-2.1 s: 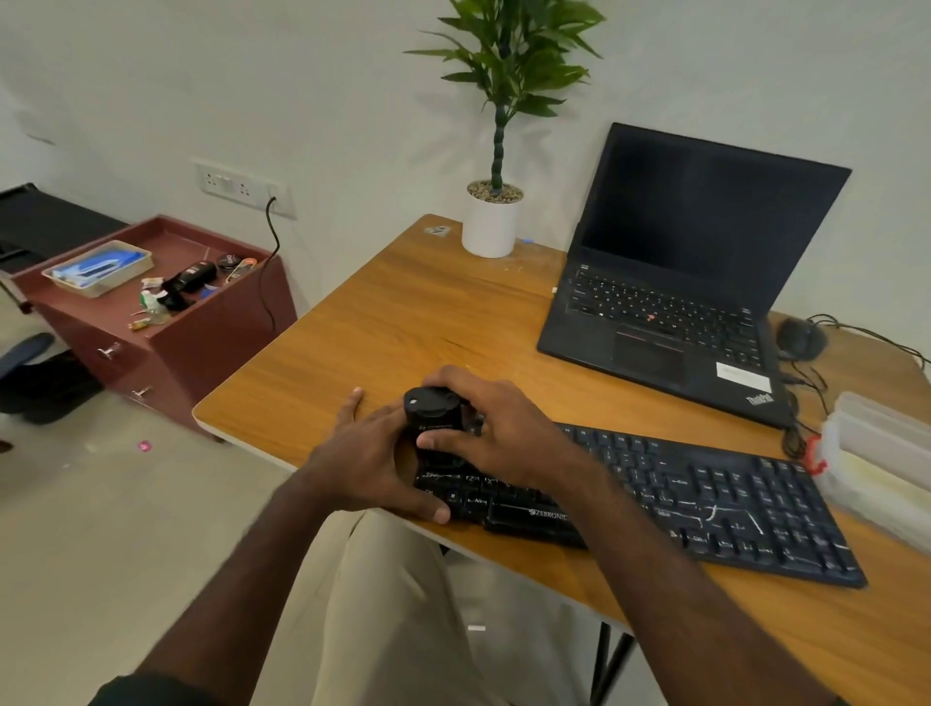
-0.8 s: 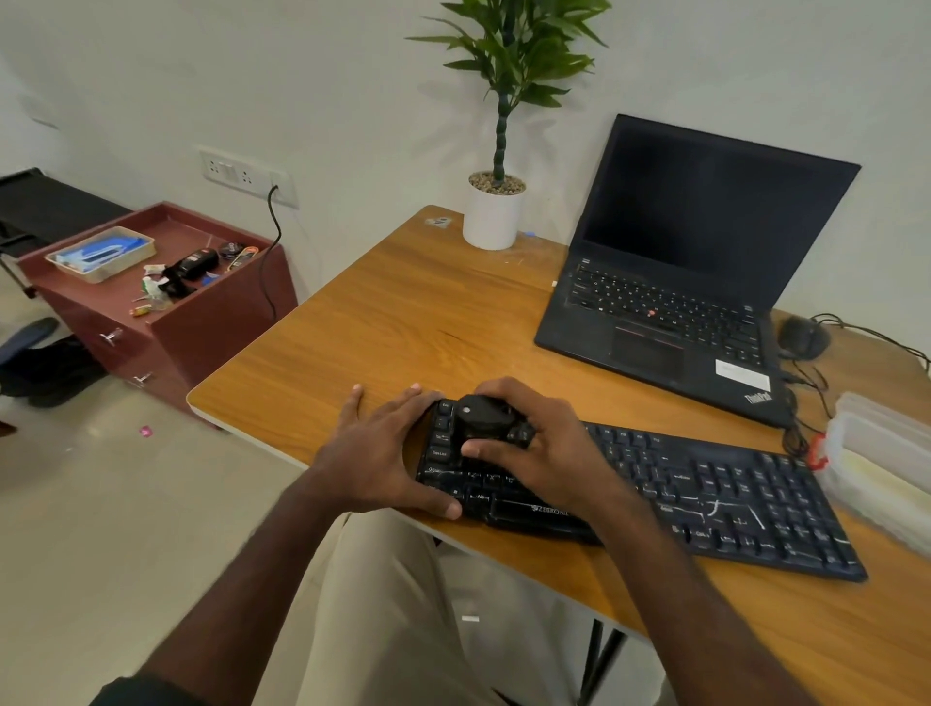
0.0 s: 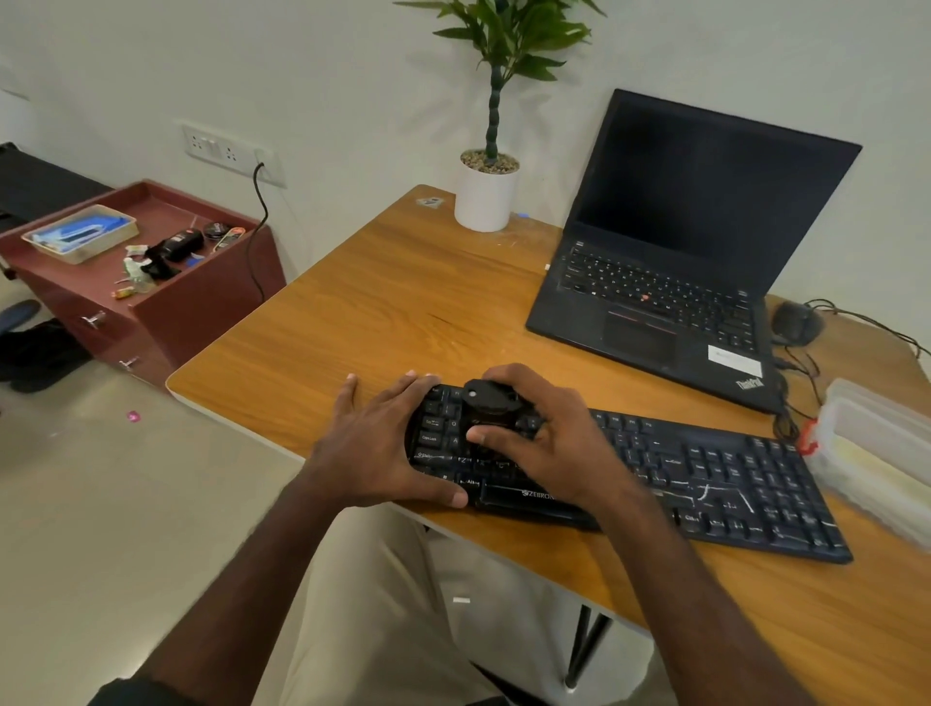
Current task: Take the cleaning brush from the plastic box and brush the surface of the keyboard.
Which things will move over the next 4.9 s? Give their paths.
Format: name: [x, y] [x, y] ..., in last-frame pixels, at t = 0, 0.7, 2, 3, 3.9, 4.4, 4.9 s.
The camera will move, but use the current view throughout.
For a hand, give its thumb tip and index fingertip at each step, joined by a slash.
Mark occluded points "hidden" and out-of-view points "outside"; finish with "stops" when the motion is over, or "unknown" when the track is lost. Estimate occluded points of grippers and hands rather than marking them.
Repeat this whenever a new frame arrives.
black cleaning brush: [490, 413] [482, 421] [536, 415] [561, 422] [612, 421] [637, 412] [673, 420]
right hand: [473, 427]/[478, 386] [469, 436]/[471, 387] [522, 423]/[527, 408] [547, 431]/[549, 413] [596, 431]/[595, 407] [620, 420]/[622, 390] [658, 421]/[666, 390]

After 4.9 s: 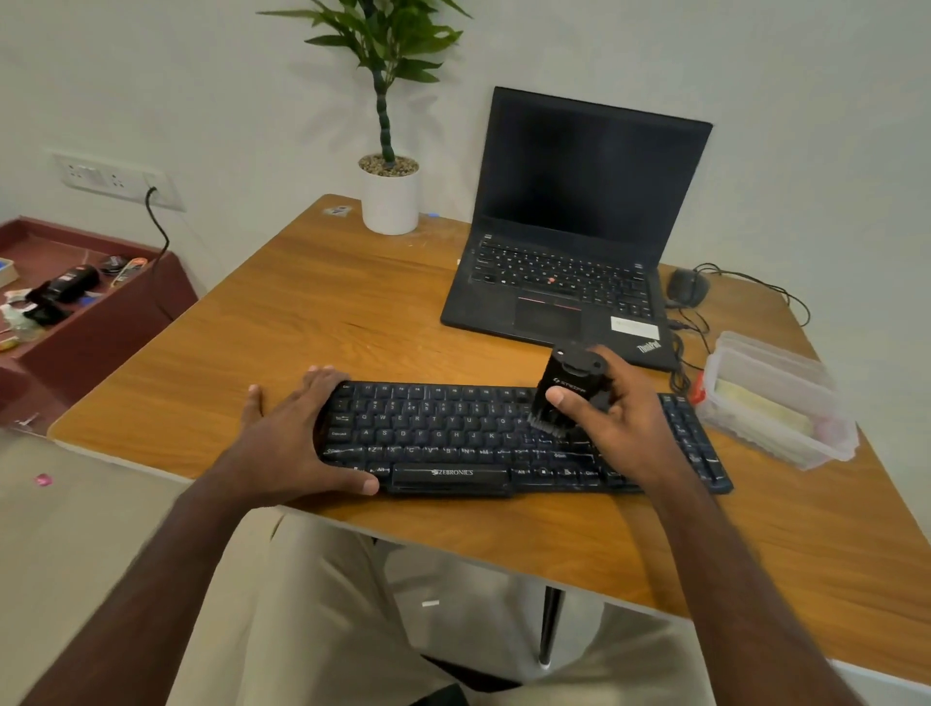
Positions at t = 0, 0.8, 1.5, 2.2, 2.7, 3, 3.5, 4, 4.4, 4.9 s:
black cleaning brush: [566, 387] [580, 385] [573, 395] [610, 401] [623, 391] [645, 394] [629, 399] [620, 416] [588, 414] [631, 419]
black external keyboard: [524, 438] [527, 437] [526, 436] [522, 437] [521, 437] [497, 439] [491, 439] stops
left hand: [379, 482]/[351, 367] [516, 495]/[479, 372] [515, 495]/[478, 372] [516, 496]/[479, 372] [506, 499]/[476, 373] [476, 495]/[457, 368] [555, 505]/[532, 378] stops
right hand: [552, 391]/[557, 361] [560, 394]/[563, 368] [557, 406]/[558, 379] [598, 411]/[596, 386] [607, 397]/[610, 372] [629, 393]/[634, 368] [619, 413]/[613, 385] [609, 434]/[609, 414] [582, 432]/[581, 411] [609, 432]/[617, 412]

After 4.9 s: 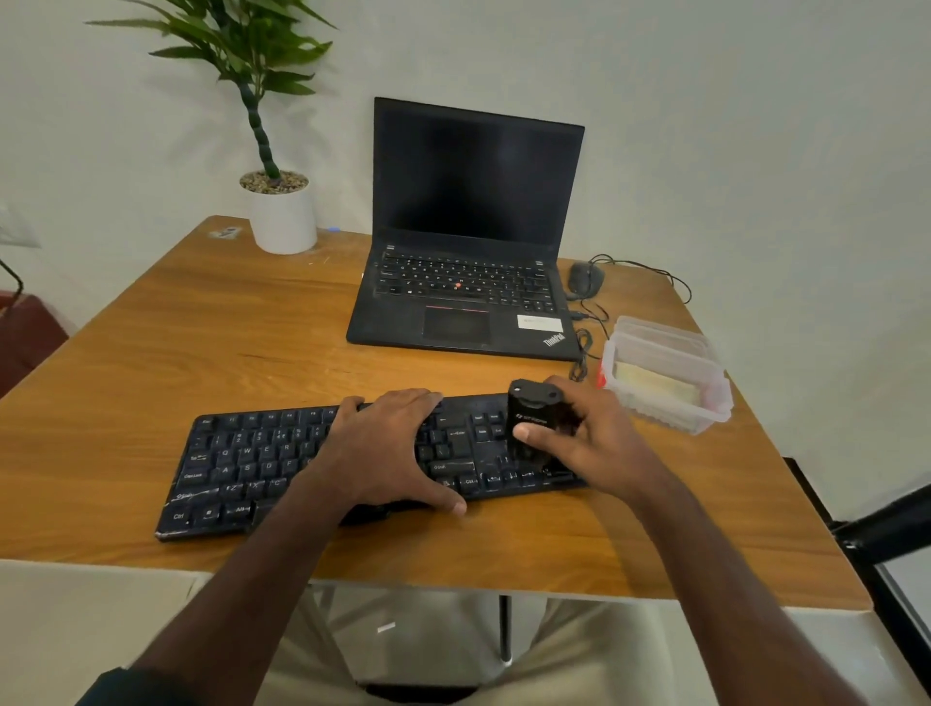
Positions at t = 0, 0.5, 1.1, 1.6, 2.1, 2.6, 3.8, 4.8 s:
black cleaning brush: [534, 415] [533, 421] [481, 407] [476, 420] [485, 436] [520, 412] [545, 402] [589, 417]
black external keyboard: [399, 457] [399, 457] [398, 457] [400, 453] [403, 451] [400, 453] [356, 464] [356, 463]
left hand: [470, 507]/[442, 386] [469, 505]/[441, 387] [471, 507]/[443, 393] [474, 499]/[444, 391] [473, 499]/[443, 391] [471, 497]/[438, 385] [496, 517]/[461, 396] [499, 518]/[468, 396]
right hand: [515, 431]/[521, 411] [516, 421]/[520, 405] [461, 409]/[472, 386] [454, 426]/[473, 402] [464, 439]/[470, 416] [498, 410]/[502, 388] [527, 413]/[534, 383] [574, 427]/[576, 400]

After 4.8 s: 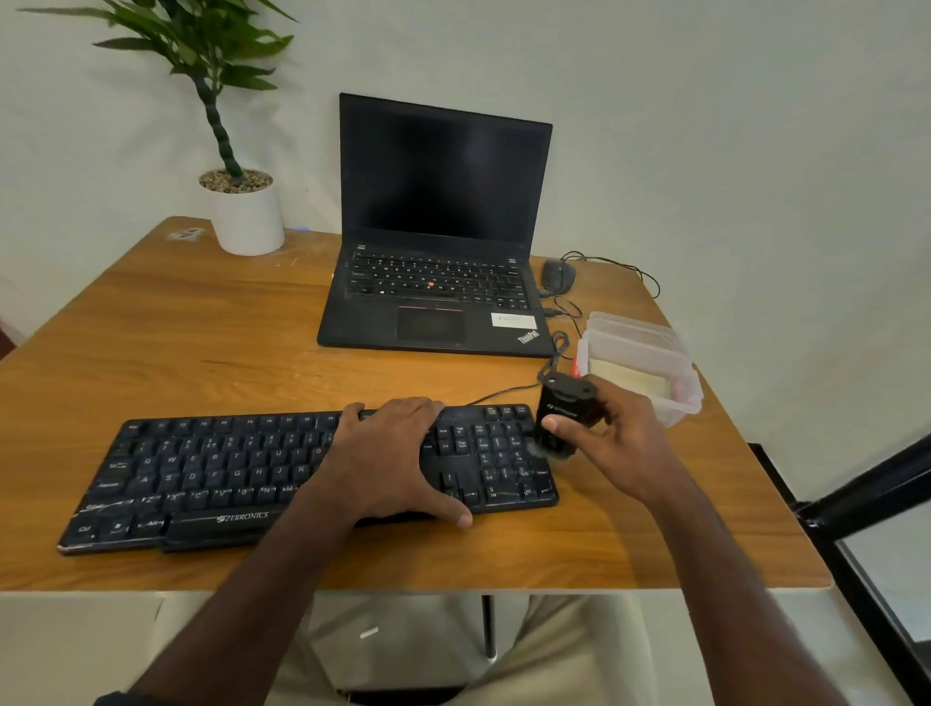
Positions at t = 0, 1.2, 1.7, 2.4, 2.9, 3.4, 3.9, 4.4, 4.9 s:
black cleaning brush: [563, 412] [563, 436] [527, 453] [507, 441] [553, 438] [554, 435] [512, 424] [374, 422] [182, 460]
black external keyboard: [329, 469] [327, 470] [328, 470] [327, 468] [327, 471] [327, 470] [337, 470] [384, 470] [389, 475]
left hand: [476, 517]/[443, 396] [475, 518]/[442, 397] [476, 517]/[442, 397] [475, 516]/[443, 398] [476, 517]/[442, 397] [475, 517]/[443, 396] [324, 480]/[277, 383] [160, 465]/[176, 450] [190, 590]/[184, 432]
right hand: [548, 423]/[550, 396] [554, 454]/[551, 428] [521, 471]/[519, 444] [497, 464]/[498, 440] [545, 453]/[547, 433] [543, 446]/[537, 422] [499, 441]/[504, 414] [362, 437]/[371, 413] [163, 484]/[169, 448]

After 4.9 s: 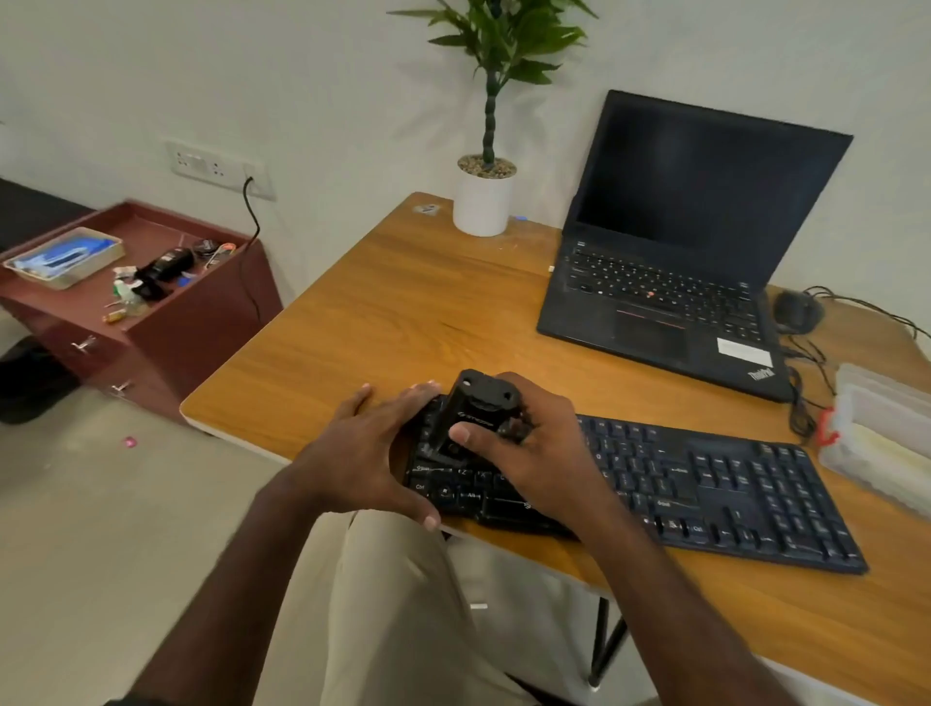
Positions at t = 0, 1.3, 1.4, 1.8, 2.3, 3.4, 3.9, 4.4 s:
black cleaning brush: [471, 412] [492, 410] [510, 401] [518, 443] [542, 421] [587, 424] [607, 435] [592, 436]
black external keyboard: [626, 480] [628, 474] [630, 472] [630, 472] [631, 468] [640, 468] stops
left hand: [442, 522]/[440, 384] [465, 514]/[447, 385] [470, 513]/[447, 385] [473, 515]/[448, 386] stops
right hand: [453, 428]/[464, 399] [477, 414]/[482, 398] [495, 415]/[499, 397] [501, 462]/[507, 436] [523, 430]/[529, 411] [574, 436]/[578, 413] [594, 444]/[595, 424] [580, 447]/[580, 427]

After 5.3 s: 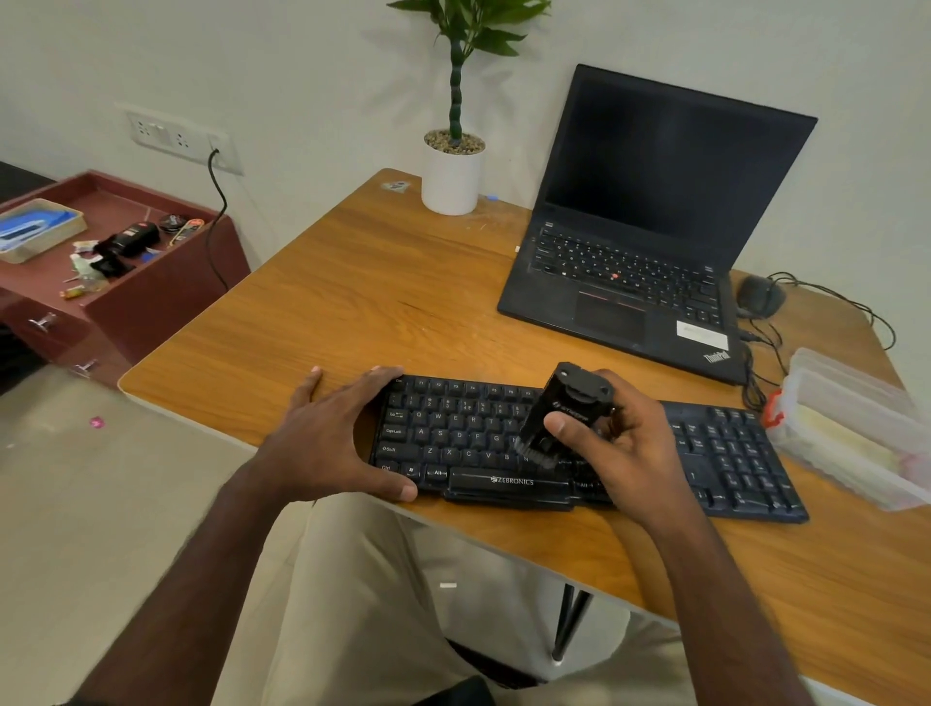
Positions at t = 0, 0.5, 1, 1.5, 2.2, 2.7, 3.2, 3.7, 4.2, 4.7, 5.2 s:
black cleaning brush: [564, 410] [577, 412] [596, 412] [598, 420] [605, 413] [637, 411] [651, 423] [687, 413] [680, 430] [739, 414] [706, 414]
black external keyboard: [585, 447] [586, 445] [586, 445] [584, 444] [587, 443] [589, 444] [591, 445] [591, 446] [593, 444] [588, 442] [545, 439]
left hand: [415, 492]/[401, 364] [411, 492]/[399, 366] [414, 493]/[401, 365] [414, 491]/[401, 365] [415, 493]/[402, 364] [415, 495]/[404, 364] [415, 496]/[405, 365] [415, 496]/[406, 365] [581, 519]/[548, 381] [623, 507]/[598, 370] [571, 509]/[573, 370]
right hand: [545, 417]/[555, 398] [555, 423]/[564, 397] [582, 423]/[581, 400] [580, 430]/[580, 411] [585, 416]/[591, 396] [623, 420]/[625, 397] [638, 432]/[638, 406] [680, 426]/[677, 394] [667, 441]/[667, 410] [720, 414]/[733, 387] [684, 422]/[701, 396]

